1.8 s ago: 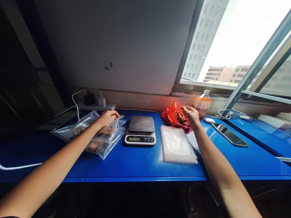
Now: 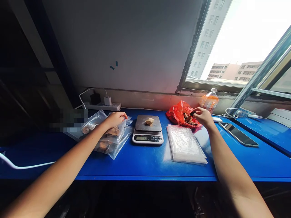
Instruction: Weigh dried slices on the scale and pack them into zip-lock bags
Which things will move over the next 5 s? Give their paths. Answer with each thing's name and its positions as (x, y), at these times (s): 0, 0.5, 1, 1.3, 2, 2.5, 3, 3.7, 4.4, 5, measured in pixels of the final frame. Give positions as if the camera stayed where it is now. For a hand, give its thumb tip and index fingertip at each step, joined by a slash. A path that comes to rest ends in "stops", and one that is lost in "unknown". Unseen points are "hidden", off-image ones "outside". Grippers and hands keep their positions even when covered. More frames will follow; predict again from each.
brown triangular dried slice: (193, 113) (156, 123) stops
thin dark-and-tan dried slice: hidden hidden hidden hidden (182, 111) (168, 120) (164, 116) (154, 118) stops
left hand: (122, 119)/(127, 120) (123, 119)/(127, 120) (123, 119)/(127, 121) (123, 119)/(127, 120) (127, 117)/(130, 119) (127, 118)/(131, 120) (128, 119)/(131, 121) stops
right hand: (193, 115)/(191, 113) (160, 122)/(155, 122) (195, 112)/(191, 110) (190, 119)/(187, 118) (182, 111)/(179, 111) (171, 123)/(168, 121) (167, 116)/(164, 116) (183, 122)/(180, 124) (179, 121)/(176, 123) (167, 119)/(163, 116)

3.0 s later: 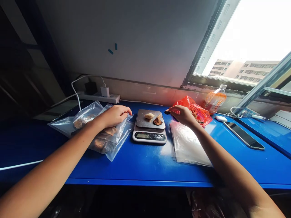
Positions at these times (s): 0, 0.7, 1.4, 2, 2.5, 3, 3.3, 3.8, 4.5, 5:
thin dark-and-tan dried slice: (168, 111) (157, 113) (157, 113) (157, 113) (157, 114) (164, 103) (200, 98) hidden hidden hidden
right hand: (171, 112)/(168, 112) (189, 119)/(185, 121) (184, 118)/(180, 120) (170, 115)/(166, 111) (162, 113)/(158, 112) (170, 104)/(169, 105) (204, 101)/(203, 103) (193, 116)/(192, 115) (163, 109)/(163, 111) (183, 110)/(178, 110)

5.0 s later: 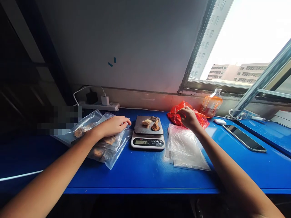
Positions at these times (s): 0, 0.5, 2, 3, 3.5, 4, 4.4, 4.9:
clear zip-lock bag: (187, 146) (187, 146) (187, 146) (187, 148) (143, 165) (133, 155) (132, 159) (129, 149)
left hand: (128, 124)/(131, 126) (128, 124)/(131, 125) (128, 124)/(131, 124) (129, 123)/(132, 124) (142, 133)/(148, 132) (143, 138)/(143, 142) (139, 141)/(145, 147) (139, 138)/(143, 142)
right hand: (181, 115)/(176, 115) (177, 122)/(172, 124) (181, 131)/(176, 129) (181, 130)/(179, 129) (156, 141)/(154, 134) (149, 139)/(148, 133) (153, 144)/(151, 144) (146, 153)/(143, 140)

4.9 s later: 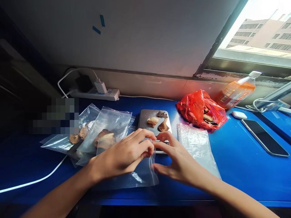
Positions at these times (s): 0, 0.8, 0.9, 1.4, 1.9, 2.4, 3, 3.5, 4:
pale dried slice: (153, 121) (153, 121) (153, 121) (155, 120) hidden hidden (134, 160) (134, 164) (133, 164)
brown triangular dried slice: (163, 126) hidden hidden hidden hidden hidden (144, 155) (145, 158) (146, 158)
clear zip-lock bag: (134, 168) (124, 128) (121, 124) (131, 128) (132, 127) (128, 123) (139, 151) (136, 156) (135, 157)
left hand: (145, 150)/(150, 156) (137, 130)/(125, 101) (135, 127)/(121, 98) (139, 132)/(132, 106) (144, 134)/(126, 103) (144, 131)/(120, 100) (133, 119)/(132, 113) (134, 127)/(136, 119) (131, 126)/(126, 123)
right hand: (153, 166)/(149, 149) (152, 130)/(157, 105) (150, 131)/(152, 109) (152, 122)/(156, 123) (125, 111)/(129, 109) (137, 126)/(140, 131) (161, 130)/(159, 122) (142, 128)/(136, 121) (140, 129)/(137, 123)

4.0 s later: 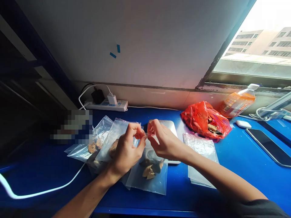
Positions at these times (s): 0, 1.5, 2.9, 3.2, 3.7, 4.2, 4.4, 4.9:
pale dried slice: (149, 172) (123, 148) (132, 147) stops
brown triangular dried slice: (158, 166) (115, 142) hidden hidden hidden hidden hidden hidden
clear zip-lock bag: (149, 165) (118, 141) (126, 145) stops
large curled dark dried slice: hidden hidden (210, 125) (214, 121) (179, 131) (172, 136) (171, 135) (167, 135)
left hand: (144, 137)/(141, 134) (104, 111)/(105, 107) (122, 117)/(124, 111) (124, 117)/(126, 113) (121, 116)/(122, 112) (124, 119)/(126, 117) (127, 121)/(128, 118) (126, 121)/(127, 118)
right hand: (152, 138)/(150, 134) (228, 122)/(220, 117) (209, 125)/(203, 124) (219, 123)/(215, 119) (186, 129)/(176, 125) (178, 134)/(167, 131) (175, 132)/(166, 130) (178, 137)/(175, 136)

